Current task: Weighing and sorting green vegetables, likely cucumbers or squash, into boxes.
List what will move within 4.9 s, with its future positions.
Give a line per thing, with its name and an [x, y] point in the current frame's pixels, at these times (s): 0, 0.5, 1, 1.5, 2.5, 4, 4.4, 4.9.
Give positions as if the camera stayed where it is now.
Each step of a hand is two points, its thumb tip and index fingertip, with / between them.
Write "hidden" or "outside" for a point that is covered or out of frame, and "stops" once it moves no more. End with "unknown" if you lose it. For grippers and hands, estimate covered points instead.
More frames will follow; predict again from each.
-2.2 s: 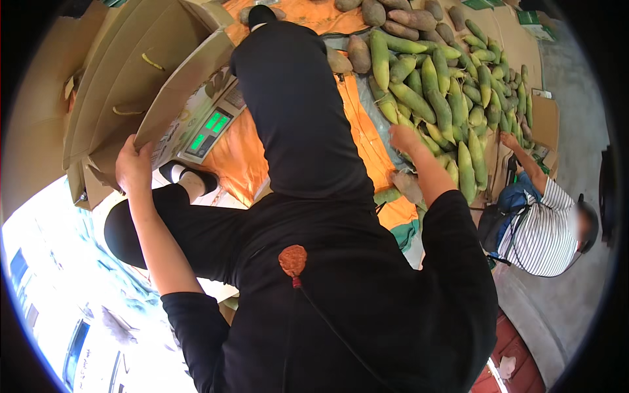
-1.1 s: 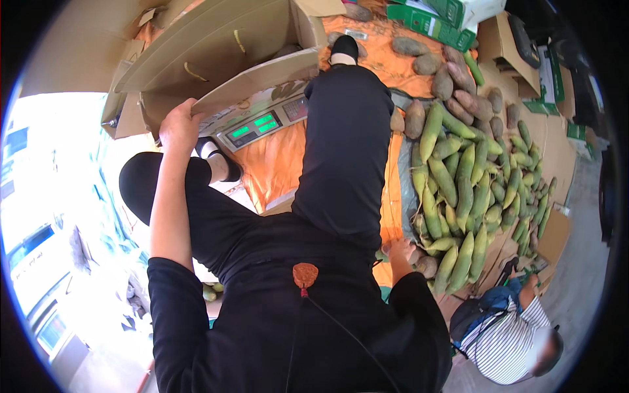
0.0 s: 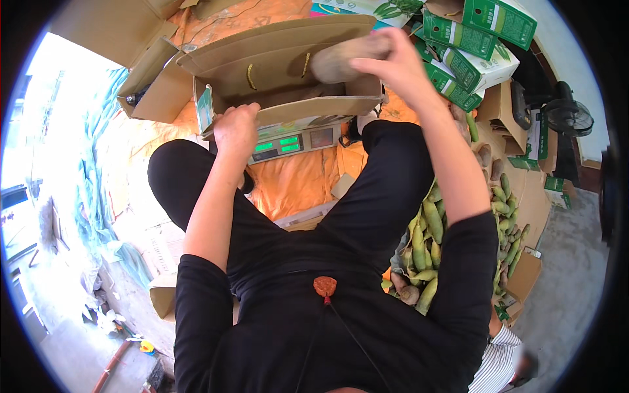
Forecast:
open cardboard gift box with yellow rope handles: [285, 81] [281, 84] [276, 96] [269, 87] [270, 89] [282, 82] stops
brown sweet potato: [344, 59] [296, 96] stops
green radish: [386, 285] [386, 285] [386, 285] [381, 283] [382, 254] [285, 57] [253, 98] hidden
left hand: [253, 124]/[254, 112] [251, 122]/[252, 117] [248, 120]/[245, 108] [244, 118]/[242, 106] [244, 119]/[241, 106] [252, 128]/[255, 120] [248, 124]/[250, 115] [248, 121]/[247, 110]
right hand: [354, 61]/[372, 35] [298, 76]/[304, 63] [418, 195]/[422, 189] [356, 281]/[358, 275] [375, 265]/[388, 250] [294, 60]/[291, 30] [289, 62]/[289, 41] [388, 220]/[390, 217]

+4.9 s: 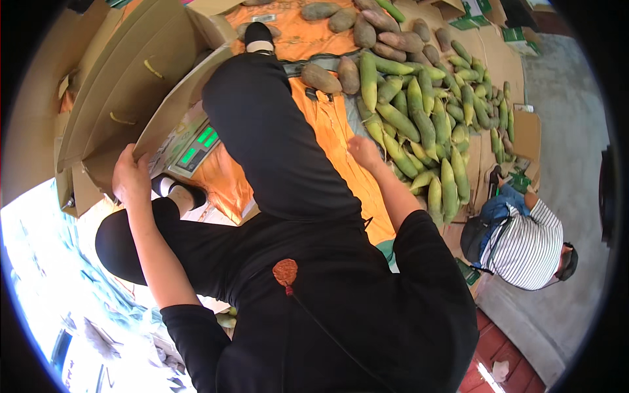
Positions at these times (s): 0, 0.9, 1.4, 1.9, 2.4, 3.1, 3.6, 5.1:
green radish with a long root: [424, 180] [424, 176] [397, 152] [341, 43] [125, 117] hidden hidden [152, 128]
large green radish: [449, 190] [449, 190] [449, 190] [449, 190] [449, 190] [449, 190] [451, 180] [278, 2]
left hand: [145, 155]/[138, 147] [141, 155]/[133, 148] [146, 156]/[136, 146] [148, 155]/[142, 148] [148, 155]/[143, 150] [142, 153]/[135, 144] [139, 155]/[131, 147] [156, 158]/[152, 153]
right hand: [348, 147]/[350, 141] [408, 179]/[406, 180] [384, 151]/[380, 154] [387, 81]/[376, 94] [151, 42]/[158, 50] [391, 165]/[392, 162] [445, 201]/[457, 192] [309, 42]/outside

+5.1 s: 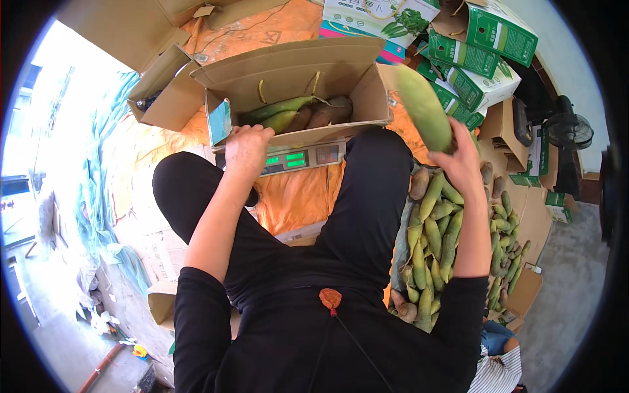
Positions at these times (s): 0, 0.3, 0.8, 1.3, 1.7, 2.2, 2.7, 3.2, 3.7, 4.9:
large green radish: [425, 108] [316, 76] [280, 105] [280, 105] [280, 105] [280, 105] [280, 105] [280, 105] [280, 105] hidden
curved green radish with a long root: [428, 310] [428, 310] [428, 310] [428, 310] [428, 310] [428, 310] [432, 296] [440, 219] [384, 56] [277, 104]
left hand: [264, 145]/[266, 139] [262, 145]/[266, 137] [258, 140]/[261, 128] [256, 138]/[259, 119] [241, 143]/[252, 113] [242, 150]/[250, 123] [246, 148]/[250, 126] [250, 150]/[252, 131] [253, 150]/[255, 131] [257, 147]/[263, 117]
right hand: [433, 155]/[444, 119] [369, 105]/[364, 65] [429, 176]/[434, 165] [407, 282]/[413, 280] [391, 288]/[399, 281] [411, 280]/[407, 284] [430, 288]/[425, 290] [471, 227]/[471, 246] [465, 12]/[453, 23] [384, 246]/[380, 249]

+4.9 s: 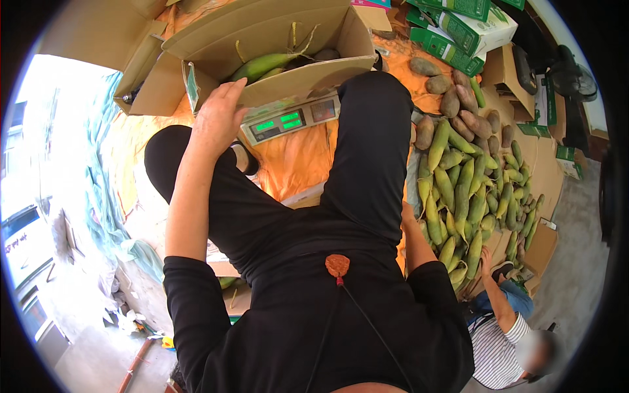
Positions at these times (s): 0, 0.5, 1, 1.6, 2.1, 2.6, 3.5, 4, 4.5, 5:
yellowish green radish: [425, 185] [425, 185] [425, 185] [423, 182] [429, 170] [457, 91] [302, 69] stops
left hand: [242, 110]/[243, 78] [238, 108]/[242, 78] [235, 107]/[240, 78] [235, 111]/[238, 82] [239, 109]/[240, 79] [240, 106]/[241, 79] [239, 103]/[240, 78] [229, 97]/[234, 82] [191, 86]/[185, 71] [179, 65]/[172, 73]
right hand: [395, 201]/[391, 204] [386, 201]/[385, 203] [410, 212]/[413, 211] [413, 204]/[413, 206] [439, 178]/[437, 184] [512, 111]/[505, 121] [358, 12]/[359, 9] [390, 32]/[392, 38] [379, 36]/[389, 50] [364, 49]/[381, 61]

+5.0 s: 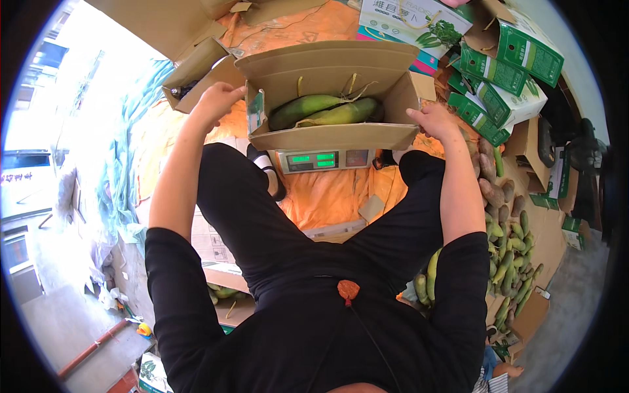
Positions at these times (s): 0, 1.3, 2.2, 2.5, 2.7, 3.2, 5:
open cardboard gift box with yellow rope handles: [332, 103] [299, 93] [217, 242] [216, 243] [209, 251] stops
left hand: [243, 83]/[232, 87] [218, 105]/[214, 113] [165, 261]/[166, 262] [145, 263]/[146, 263] [158, 257]/[154, 255] [225, 259]/[229, 254] [218, 247]/[214, 238]
right hand: [409, 112]/[421, 126] [371, 84]/[384, 87] [231, 220]/[239, 218] [193, 181]/[204, 180] [229, 115]/[237, 118] [356, 100]/[356, 104] [395, 112]/[386, 106]

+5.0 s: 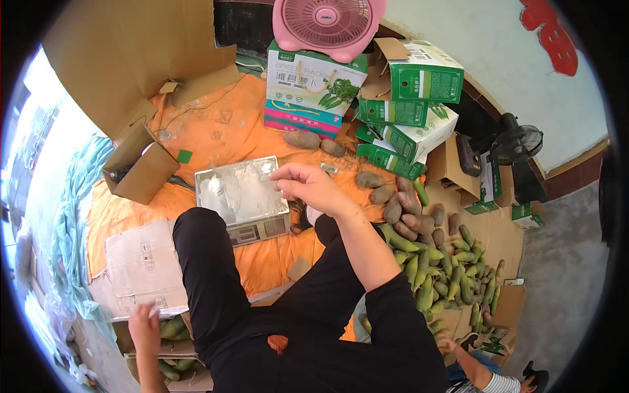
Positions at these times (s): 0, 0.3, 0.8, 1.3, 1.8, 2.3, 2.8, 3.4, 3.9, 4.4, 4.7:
green and white gift box with yellow rope handles: [421, 72] [421, 72] [421, 72] [418, 70] [434, 75] [420, 105] [234, 162] [232, 179] [232, 179] [235, 186] [229, 186]
left hand: [161, 320]/[157, 312] [199, 222]/[198, 207] [200, 211]/[202, 204] [194, 210]/[195, 204] [195, 208]/[196, 206] [200, 210]/[200, 207] [177, 198]/[178, 184] [178, 224]/[181, 212] [278, 254]/[265, 217] [263, 258]/[267, 237] [215, 253]/[218, 250]
right hand: [279, 188]/[272, 183] [338, 142]/[335, 131] [392, 102]/[402, 96] [389, 90]/[404, 89] [437, 90]/[443, 96] [499, 145]/[494, 146] [312, 140]/[308, 154] [240, 249]/[234, 241] [248, 250]/[242, 245] [268, 272]/[267, 260] [277, 276]/[272, 270]

